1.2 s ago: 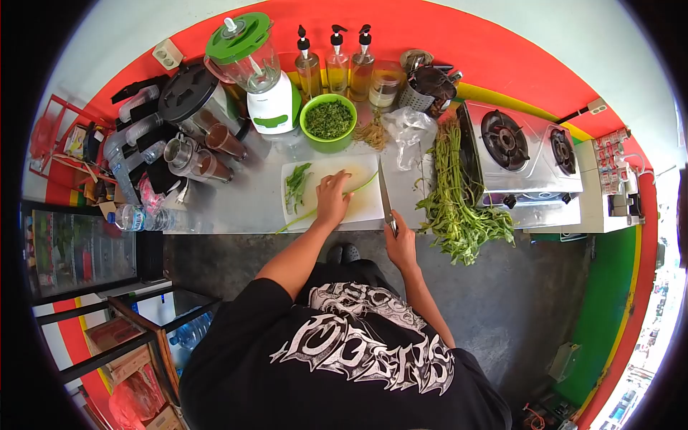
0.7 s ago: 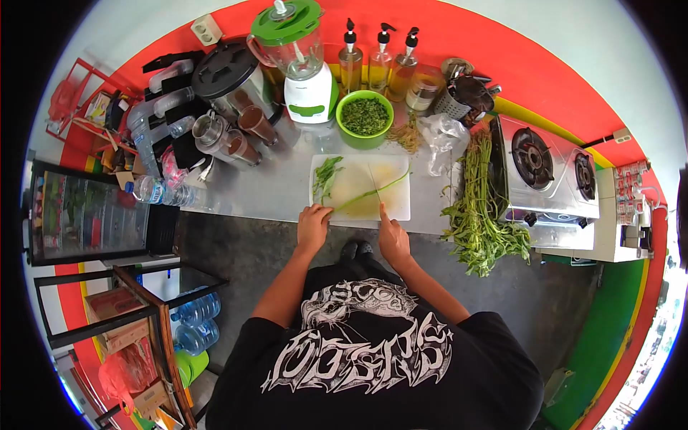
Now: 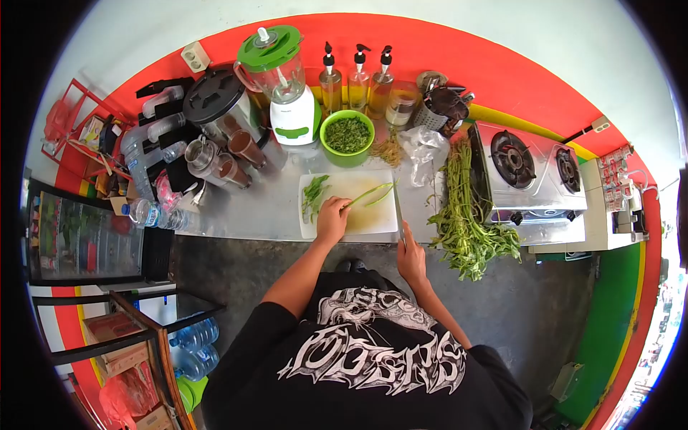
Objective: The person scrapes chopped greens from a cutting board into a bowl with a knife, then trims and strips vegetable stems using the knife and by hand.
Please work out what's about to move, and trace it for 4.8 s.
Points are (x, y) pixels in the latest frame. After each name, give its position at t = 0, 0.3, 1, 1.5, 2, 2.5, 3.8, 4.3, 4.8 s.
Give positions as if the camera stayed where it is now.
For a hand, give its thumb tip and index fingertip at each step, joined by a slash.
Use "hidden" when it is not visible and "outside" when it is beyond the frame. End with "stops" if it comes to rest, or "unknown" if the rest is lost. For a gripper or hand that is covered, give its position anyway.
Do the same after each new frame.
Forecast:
kitchen knife: (399, 211) (417, 222) (358, 201) (355, 196) (361, 195) (382, 190) (377, 185) (363, 186) (353, 174)
green vegetable stem: (353, 201) (364, 198) (340, 208) (337, 209) (339, 191) (361, 183) (378, 206) (375, 210) (370, 187)
left hand: (348, 209)/(349, 202) (360, 206)/(359, 198) (335, 223)/(336, 210) (331, 218)/(334, 213) (345, 200)/(351, 198) (369, 194)/(376, 191) (360, 192)/(367, 195) (356, 192)/(369, 196) (368, 211)/(367, 210)
right hand: (401, 242)/(406, 220) (415, 255)/(423, 235) (371, 235)/(369, 213) (365, 222)/(366, 200) (377, 232)/(375, 217) (396, 228)/(391, 212) (388, 223)/(383, 226) (376, 223)/(373, 207) (376, 220)/(382, 191)

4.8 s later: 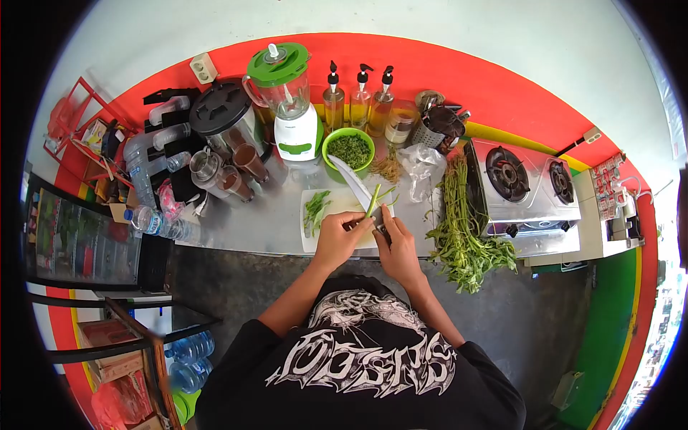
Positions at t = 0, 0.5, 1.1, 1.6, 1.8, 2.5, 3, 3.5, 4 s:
kitchen knife: (357, 188) (338, 168) (328, 186) (335, 183) (330, 184) (333, 205) stops
green vegetable stem: (373, 201) (346, 201) (315, 214) (319, 196) (325, 187) (330, 184) (324, 184) (323, 186) (335, 194)
left hand: (371, 223)/(370, 222) (343, 217)/(344, 216) (315, 220)/(315, 221) (319, 210)/(319, 210) (332, 199)/(335, 194) (331, 194)/(335, 194) (329, 198)/(335, 197) (329, 199)/(334, 195) (334, 202)/(341, 205)
right hand: (378, 233)/(385, 205) (353, 201)/(359, 179) (343, 213)/(346, 196) (351, 210)/(354, 195) (353, 212)/(351, 201) (354, 230)/(353, 215) (350, 227)/(346, 212) (350, 223)/(345, 210) (351, 225)/(348, 204)

